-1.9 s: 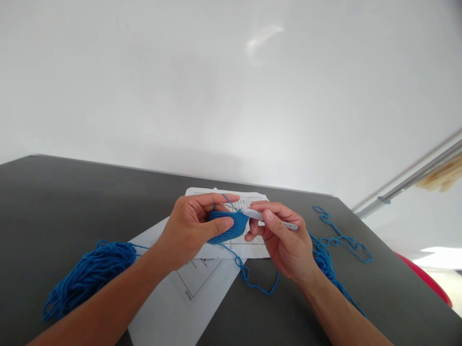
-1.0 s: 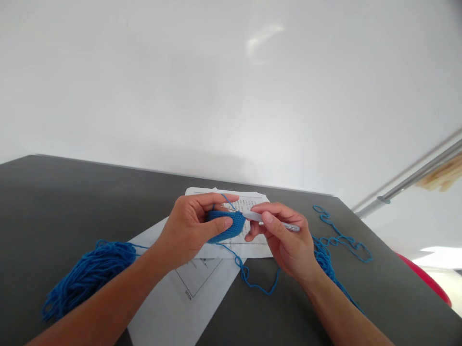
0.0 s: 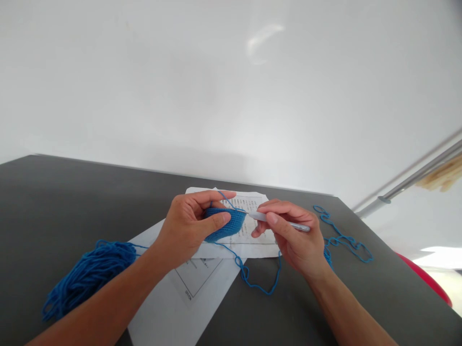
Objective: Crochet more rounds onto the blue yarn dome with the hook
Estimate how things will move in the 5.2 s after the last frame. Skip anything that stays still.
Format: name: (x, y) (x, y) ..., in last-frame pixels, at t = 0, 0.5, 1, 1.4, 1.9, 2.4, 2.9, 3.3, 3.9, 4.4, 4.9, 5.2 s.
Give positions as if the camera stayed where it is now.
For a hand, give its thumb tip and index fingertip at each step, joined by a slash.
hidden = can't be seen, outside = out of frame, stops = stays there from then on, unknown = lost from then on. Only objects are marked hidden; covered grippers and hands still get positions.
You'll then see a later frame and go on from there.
blue crocheted yarn dome: (224, 224) (222, 220) (219, 215) (218, 213) (218, 212) (222, 217) (223, 220) (221, 217) (221, 218) stops
grey-handled crochet hook: (268, 218) (272, 220) (271, 221) (269, 222) (266, 225) (256, 225) (253, 225) stops
left hand: (236, 215)/(237, 196) (233, 212)/(232, 193) (229, 208)/(230, 200) (228, 207)/(229, 204) (229, 207)/(232, 204) (232, 210)/(234, 206) (235, 211)/(235, 192) (233, 207)/(231, 190) (235, 208)/(233, 191) (238, 203)/(231, 185) stops
right hand: (267, 215)/(263, 211) (269, 217)/(266, 212) (265, 220)/(261, 215) (260, 221)/(256, 217) (256, 224)/(250, 219) (247, 225)/(242, 216) (248, 230)/(243, 218) (247, 229)/(242, 217) (248, 230)/(243, 217) (248, 229)/(239, 215) (245, 237)/(242, 217) (247, 236)/(238, 218)

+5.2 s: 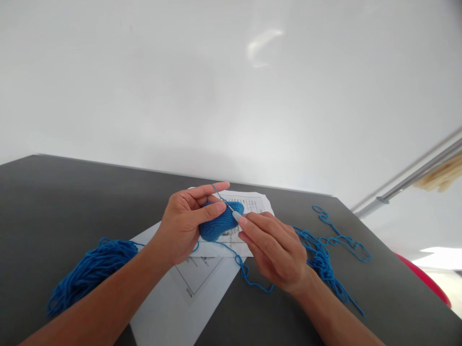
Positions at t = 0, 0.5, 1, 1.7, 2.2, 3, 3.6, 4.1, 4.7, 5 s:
blue crocheted yarn dome: (220, 221) (215, 216) (214, 217) (219, 219) (219, 216) (216, 226) (214, 229) (209, 230) (208, 235) (214, 230)
grey-handled crochet hook: (246, 225) (248, 225) (255, 227) (248, 217) (245, 224) (250, 228) (260, 224) (261, 226) (265, 229) (259, 217)
left hand: (233, 203)/(230, 184) (226, 204)/(224, 184) (223, 209)/(226, 203) (229, 210)/(231, 192) (227, 206)/(230, 208) (231, 208)/(231, 190) (229, 214)/(231, 202) (227, 218)/(229, 209) (227, 225)/(230, 218) (231, 219)/(231, 216)
right hand: (243, 236)/(234, 219) (254, 234)/(236, 223) (257, 235)/(241, 224) (250, 211)/(243, 208) (244, 223)/(236, 211) (244, 236)/(239, 217) (256, 230)/(248, 219) (258, 233)/(249, 222) (264, 232)/(256, 224) (265, 212)/(255, 212)

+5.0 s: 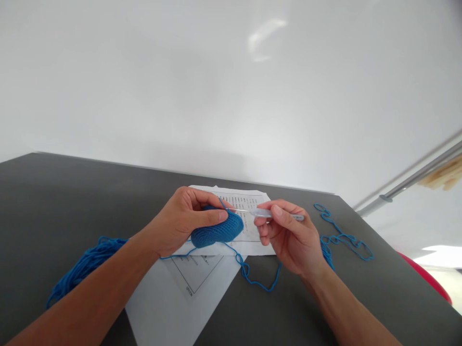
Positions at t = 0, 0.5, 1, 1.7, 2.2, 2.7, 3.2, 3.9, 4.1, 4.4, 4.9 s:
blue crocheted yarn dome: (217, 228) (226, 226) (230, 225) (225, 222) (223, 219) (221, 211) (221, 207) (223, 219) (224, 220) (224, 221) (218, 214)
grey-handled crochet hook: (265, 213) (255, 216) (261, 214) (266, 216) (273, 217) (270, 218) (265, 220) (255, 223) (253, 226) (251, 227) (252, 222)
left hand: (235, 216)/(234, 213) (242, 214)/(241, 211) (243, 219)/(243, 204) (236, 216)/(237, 198) (233, 212)/(235, 198) (231, 209)/(233, 204) (233, 209)/(239, 204) (240, 209)/(235, 189) (240, 205)/(233, 187) (239, 202)/(234, 183) (232, 201)/(226, 180)
right hand: (272, 208)/(260, 208) (257, 212)/(247, 210) (267, 209)/(255, 209) (267, 212)/(261, 209) (270, 216)/(268, 213) (264, 215)/(261, 212) (257, 219)/(250, 215) (251, 226)/(245, 214) (249, 228)/(242, 214) (248, 236)/(242, 221) (255, 232)/(242, 222)

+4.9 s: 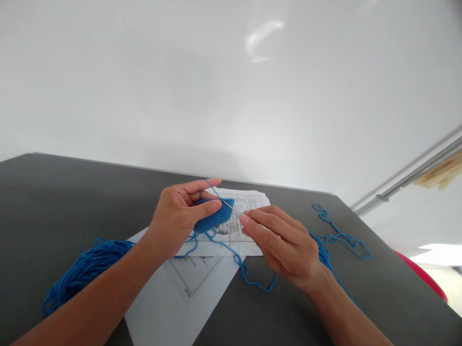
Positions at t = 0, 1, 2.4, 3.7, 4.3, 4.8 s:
blue crocheted yarn dome: (214, 214) (216, 214) (210, 227) (223, 224) (226, 224) (222, 223)
grey-handled crochet hook: (249, 223) (248, 214) (265, 222) (250, 214) (256, 212) (261, 215)
left hand: (229, 202)/(222, 181) (229, 204)/(227, 184) (227, 211)/(228, 196) (236, 210)/(236, 195) stops
right hand: (252, 233)/(239, 222) (252, 208)/(244, 208) (261, 227)/(252, 216) (252, 214)/(245, 208) (261, 208)/(252, 205) (261, 213)/(255, 208)

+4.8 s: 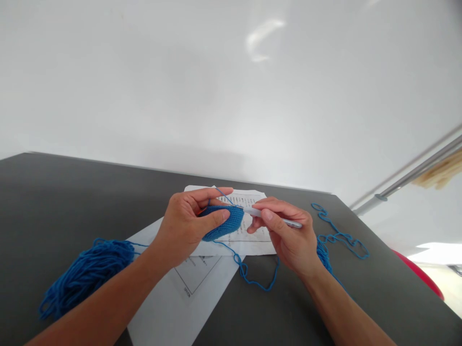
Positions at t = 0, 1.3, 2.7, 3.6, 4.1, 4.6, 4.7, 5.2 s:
blue crocheted yarn dome: (223, 222) (217, 209) (216, 208) (222, 216) (220, 220) (217, 222) (216, 221) (211, 214)
grey-handled crochet hook: (262, 214) (268, 218) (264, 218) (249, 222) (246, 222) (249, 223) (247, 222) (249, 225)
left hand: (236, 212)/(234, 192) (226, 206)/(228, 204) (221, 202)/(226, 197) (231, 211)/(234, 202) (236, 202)/(228, 184) (234, 202)/(229, 183) (232, 203)/(227, 183) (223, 204)/(223, 187)
right hand: (262, 212)/(256, 207) (261, 216)/(257, 211) (260, 216)/(256, 211) (244, 224)/(238, 217) (244, 229)/(237, 214) (246, 236)/(239, 219) (247, 235)/(238, 218) (255, 236)/(234, 222)

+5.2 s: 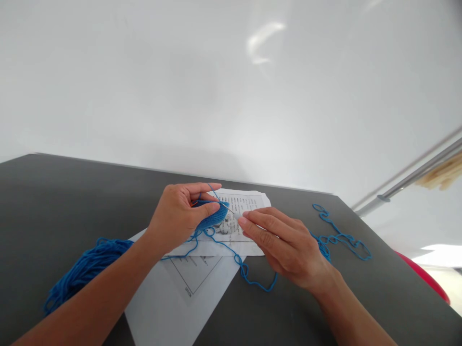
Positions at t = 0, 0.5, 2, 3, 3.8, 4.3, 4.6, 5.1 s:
blue crocheted yarn dome: (212, 214) (213, 214) (216, 226) (210, 229) (219, 227) (224, 223) (224, 223) (226, 227)
grey-handled crochet hook: (249, 225) (260, 214) (263, 219) (268, 221) (249, 214) (256, 213) (256, 214) (256, 209)
left hand: (224, 204)/(224, 187) (222, 206)/(224, 208) (231, 210)/(231, 195) (229, 222)/(229, 210) (239, 216)/(236, 196) (235, 218)/(237, 197) (235, 217)/(237, 194) (231, 200)/(232, 191)
right hand: (255, 236)/(234, 222) (260, 212)/(253, 209) (258, 227)/(254, 214) (268, 227)/(261, 217) (255, 214)/(241, 210) (262, 209)/(247, 208) (263, 211)/(251, 208) (262, 202)/(243, 205)

